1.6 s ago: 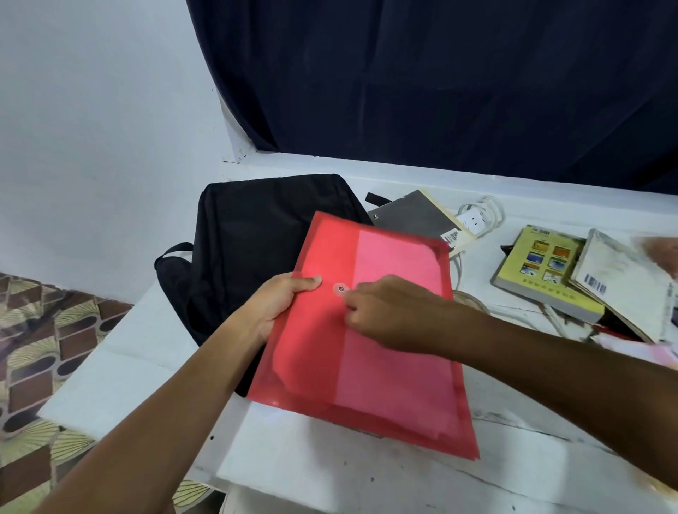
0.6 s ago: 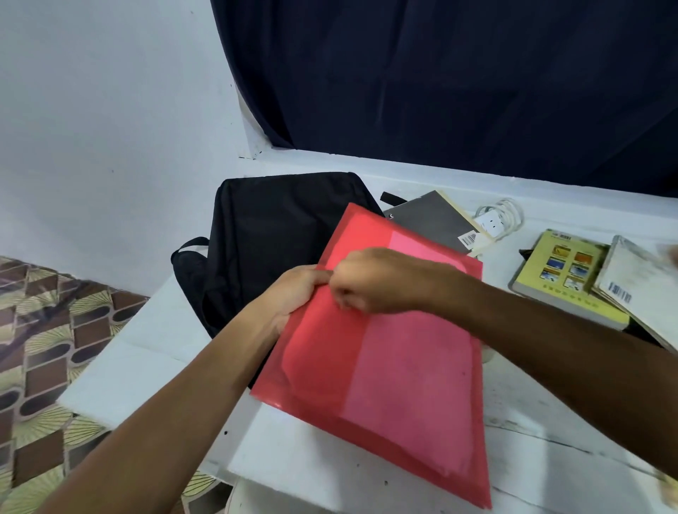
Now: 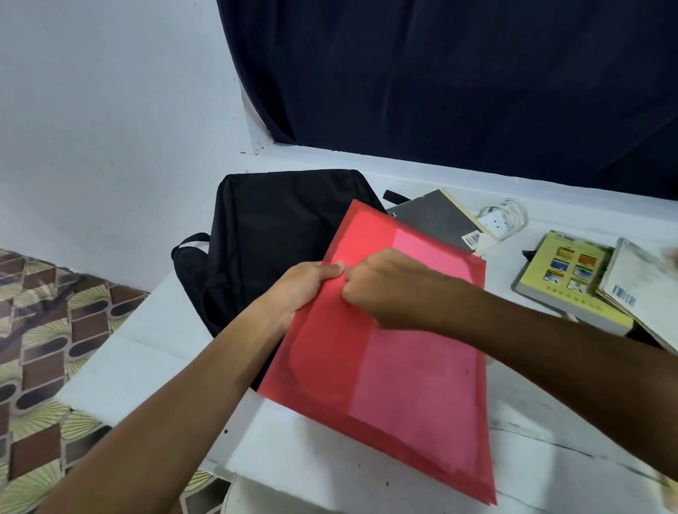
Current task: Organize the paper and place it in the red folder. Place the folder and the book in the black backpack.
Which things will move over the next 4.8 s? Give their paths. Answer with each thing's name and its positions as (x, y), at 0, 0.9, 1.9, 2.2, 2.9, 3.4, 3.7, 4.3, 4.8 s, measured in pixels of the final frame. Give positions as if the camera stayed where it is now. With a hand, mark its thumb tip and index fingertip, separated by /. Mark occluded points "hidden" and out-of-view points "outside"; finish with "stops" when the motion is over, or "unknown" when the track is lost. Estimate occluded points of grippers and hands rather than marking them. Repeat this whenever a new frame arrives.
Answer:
red plastic folder: (383, 346) (354, 297) (406, 318) (368, 388) (350, 471) (341, 406) (318, 353) (249, 292) (204, 292)
black backpack: (270, 231) (270, 231) (268, 263) (244, 250) (252, 254) (258, 275) (250, 267) (244, 240) (235, 240)
left hand: (345, 266)/(353, 276) (349, 210)/(358, 226) (297, 372)/(308, 337) (287, 319)/(286, 326) (291, 326)/(287, 335) (307, 254)/(295, 224) (316, 223)/(305, 234) (277, 103)/(306, 154) (278, 111)/(296, 161)
right hand: (368, 290)/(363, 296) (426, 216)/(419, 187) (485, 380)/(503, 345) (513, 460)/(510, 424) outside/(525, 481) (496, 442)/(492, 437) (470, 391)/(472, 374) (393, 340)/(412, 311) (373, 334)/(364, 304)

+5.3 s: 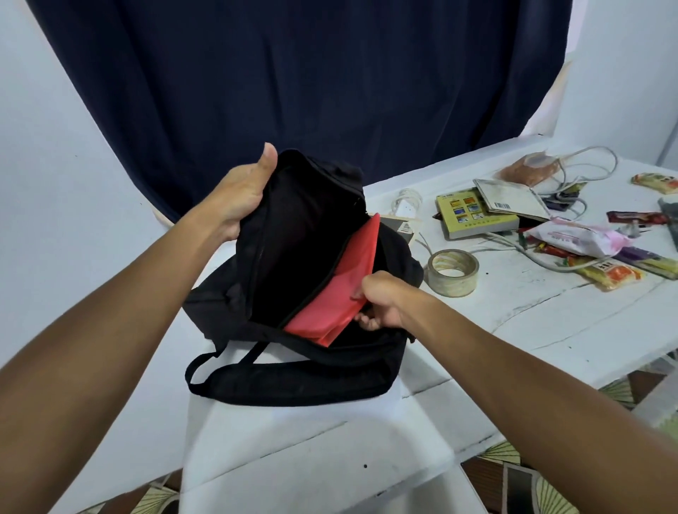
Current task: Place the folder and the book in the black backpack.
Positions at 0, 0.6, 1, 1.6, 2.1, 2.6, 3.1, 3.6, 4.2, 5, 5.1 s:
red plastic folder: (339, 291) (330, 294) (331, 331) stops
black backpack: (297, 286) (308, 293) (310, 309) (351, 314) (331, 313) (320, 307) (322, 314) (321, 316) (328, 309) (320, 312) (318, 310)
dark gray book: (397, 228) (397, 228) (397, 228) (387, 230) (375, 228) (403, 163) (378, 266) (383, 270) (379, 265) (372, 258) (365, 251)
left hand: (279, 144)/(300, 185) (285, 145)/(305, 186) (286, 175)/(288, 214) (321, 218)/(306, 258) (284, 193)/(263, 228) (273, 192)/(264, 226) (277, 216)/(264, 219) (337, 295)/(274, 263) (290, 261)/(300, 246) (307, 245)/(276, 263) (300, 227)/(270, 252)
right hand: (362, 299)/(356, 296) (347, 302)/(332, 292) (357, 278)/(353, 280) (415, 237)/(411, 230) (385, 243)/(381, 236) (447, 164)/(441, 156) (412, 251)/(396, 249) (409, 256)/(397, 252) (404, 254)/(396, 250) (394, 254)/(388, 247) (384, 252)/(379, 245)

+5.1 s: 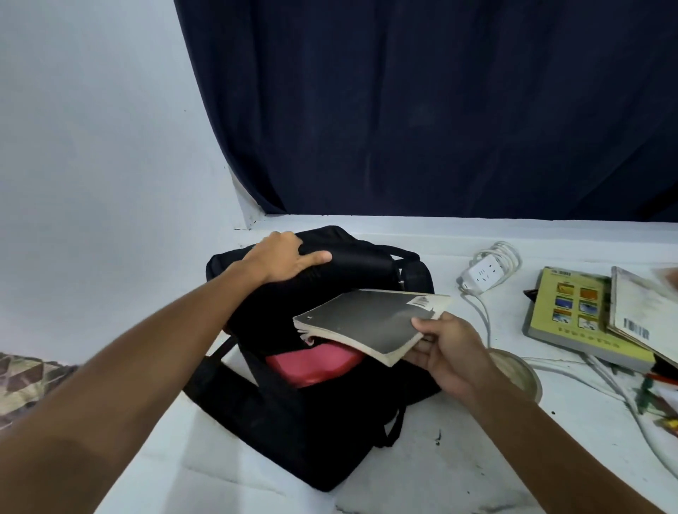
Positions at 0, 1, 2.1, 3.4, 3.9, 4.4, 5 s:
black backpack: (309, 350) (325, 372) (419, 411) (411, 414) (418, 409) (420, 403) (422, 406)
dark gray book: (371, 321) (335, 316) (423, 372) stops
white paperback book: (646, 315) (646, 315) (646, 315) (558, 304) (441, 340) (384, 332) (393, 336)
left hand: (331, 253)/(292, 266) (328, 220)/(284, 244) (416, 278)/(371, 307) (414, 272)/(372, 311) (430, 247)/(373, 274) (428, 236)/(374, 259) (425, 237)/(372, 259)
right hand: (408, 325)/(404, 314) (348, 298)/(339, 287) (612, 415)/(601, 409) (665, 289)/(626, 254) (469, 359)/(462, 318) (420, 318)/(410, 318) (418, 348)/(402, 333)

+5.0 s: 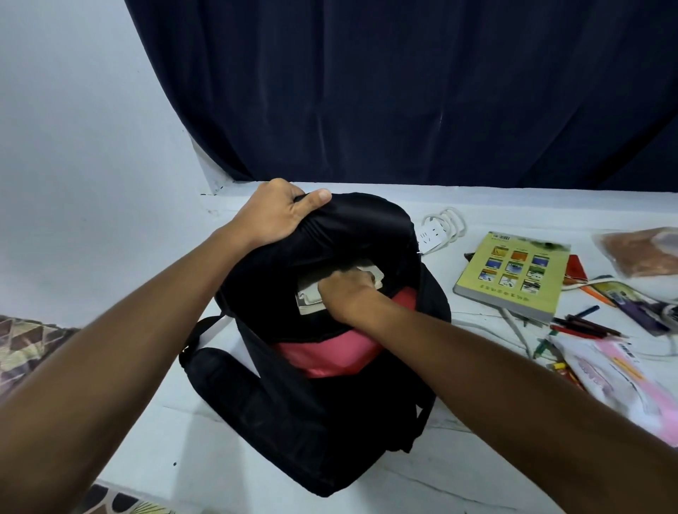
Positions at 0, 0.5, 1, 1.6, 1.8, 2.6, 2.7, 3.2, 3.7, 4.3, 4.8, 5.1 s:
black backpack: (320, 341) (321, 350) (323, 350) (327, 348) (327, 350) (321, 353) (324, 350) (324, 347) (325, 344) (328, 348) (328, 355) (329, 356)
white paperback book: (323, 288) (330, 287) (346, 288) (346, 288) (346, 288) hidden hidden hidden hidden hidden hidden hidden
thick yellow book: (515, 273) (515, 273) (515, 273) (498, 226) (484, 207) (355, 296) (347, 290) (329, 301) (324, 292) (317, 292) (344, 301) (344, 301)
left hand: (329, 190)/(283, 211) (328, 208)/(283, 226) (327, 205)/(287, 234) (329, 203)/(290, 231) (330, 206)/(289, 232) (333, 205)/(284, 229) (332, 205)/(285, 228) (334, 197)/(283, 215) (332, 204)/(286, 220) (334, 210)/(288, 227) (333, 228)/(291, 248) (332, 241)/(295, 261)
right hand: (341, 298)/(332, 286) (337, 317)/(324, 309) (531, 299)/(545, 301) (532, 238)/(525, 229) (538, 228)/(518, 216) (386, 289)/(378, 285) (373, 281)/(367, 276) (355, 305)/(337, 279) (342, 303)/(323, 295) (338, 301)/(320, 292) (446, 280)/(436, 276) (480, 431)/(453, 340)

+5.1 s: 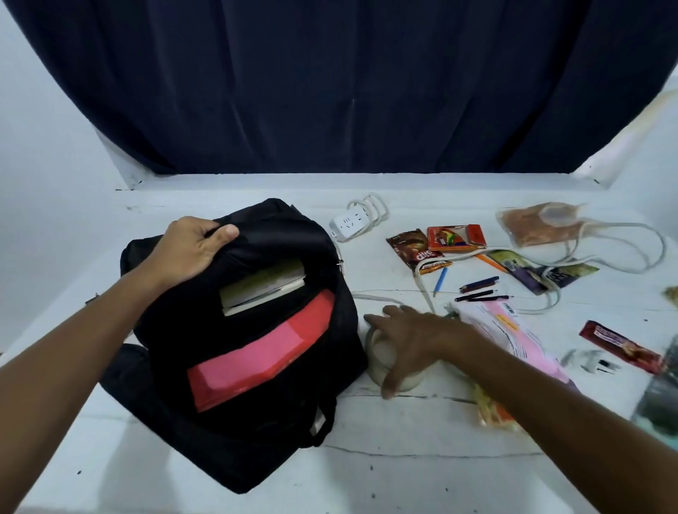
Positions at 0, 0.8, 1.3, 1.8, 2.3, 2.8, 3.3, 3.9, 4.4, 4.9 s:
black backpack: (242, 341) (246, 343) (237, 350) (249, 358) (270, 364) (264, 362) (272, 355) (258, 345) (250, 333) (249, 311)
roll of packing tape: (394, 358) (373, 271) (383, 267) stops
left hand: (235, 227)/(202, 250) (234, 231)/(203, 256) (220, 256)/(187, 276) (248, 269)/(217, 289) (277, 272)/(246, 297) (296, 293)/(260, 319) (189, 345)/(160, 348) (181, 338)/(163, 319) (192, 322)/(176, 304) (373, 373)/(352, 343)
right hand: (385, 393)/(367, 315) (358, 254)/(362, 237) (325, 311)/(320, 280) (353, 335)/(347, 303) (379, 345)/(387, 320) (452, 370)/(450, 354) (417, 296)/(396, 307) (340, 340)/(346, 335) (339, 323)/(348, 327) outside

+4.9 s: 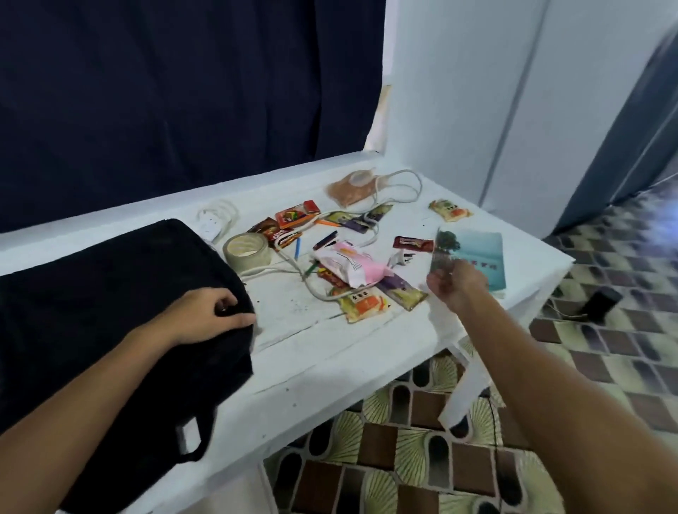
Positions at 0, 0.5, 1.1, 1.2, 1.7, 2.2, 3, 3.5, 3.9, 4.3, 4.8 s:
black backpack: (122, 339) (122, 339) (122, 339) (122, 339) (125, 351) (143, 354) (143, 350) (135, 348) (137, 352) (147, 351) (151, 357)
teal book with tree cover: (471, 254) (466, 258) (465, 236) (451, 228) (282, 190) (235, 275) (243, 369) (157, 293) (142, 288) (147, 288) (135, 301)
left hand: (258, 317)/(237, 310) (259, 322)/(236, 315) (256, 324)/(236, 311) (251, 331)/(235, 312) (165, 427)/(180, 381) (80, 330)/(78, 319) (125, 334)/(105, 330) (79, 235)/(58, 237) (83, 218)/(62, 230) (81, 220)/(64, 230) (81, 226)/(60, 236)
right hand: (441, 272)/(446, 269) (488, 279)/(493, 306) (487, 254)/(494, 244) (481, 245)/(487, 236) (334, 227)/(327, 211) (272, 281)/(258, 283) (242, 354)/(240, 330) (175, 286)/(171, 271) (139, 276)/(142, 271) (148, 281)/(156, 281) (138, 298)/(115, 294)

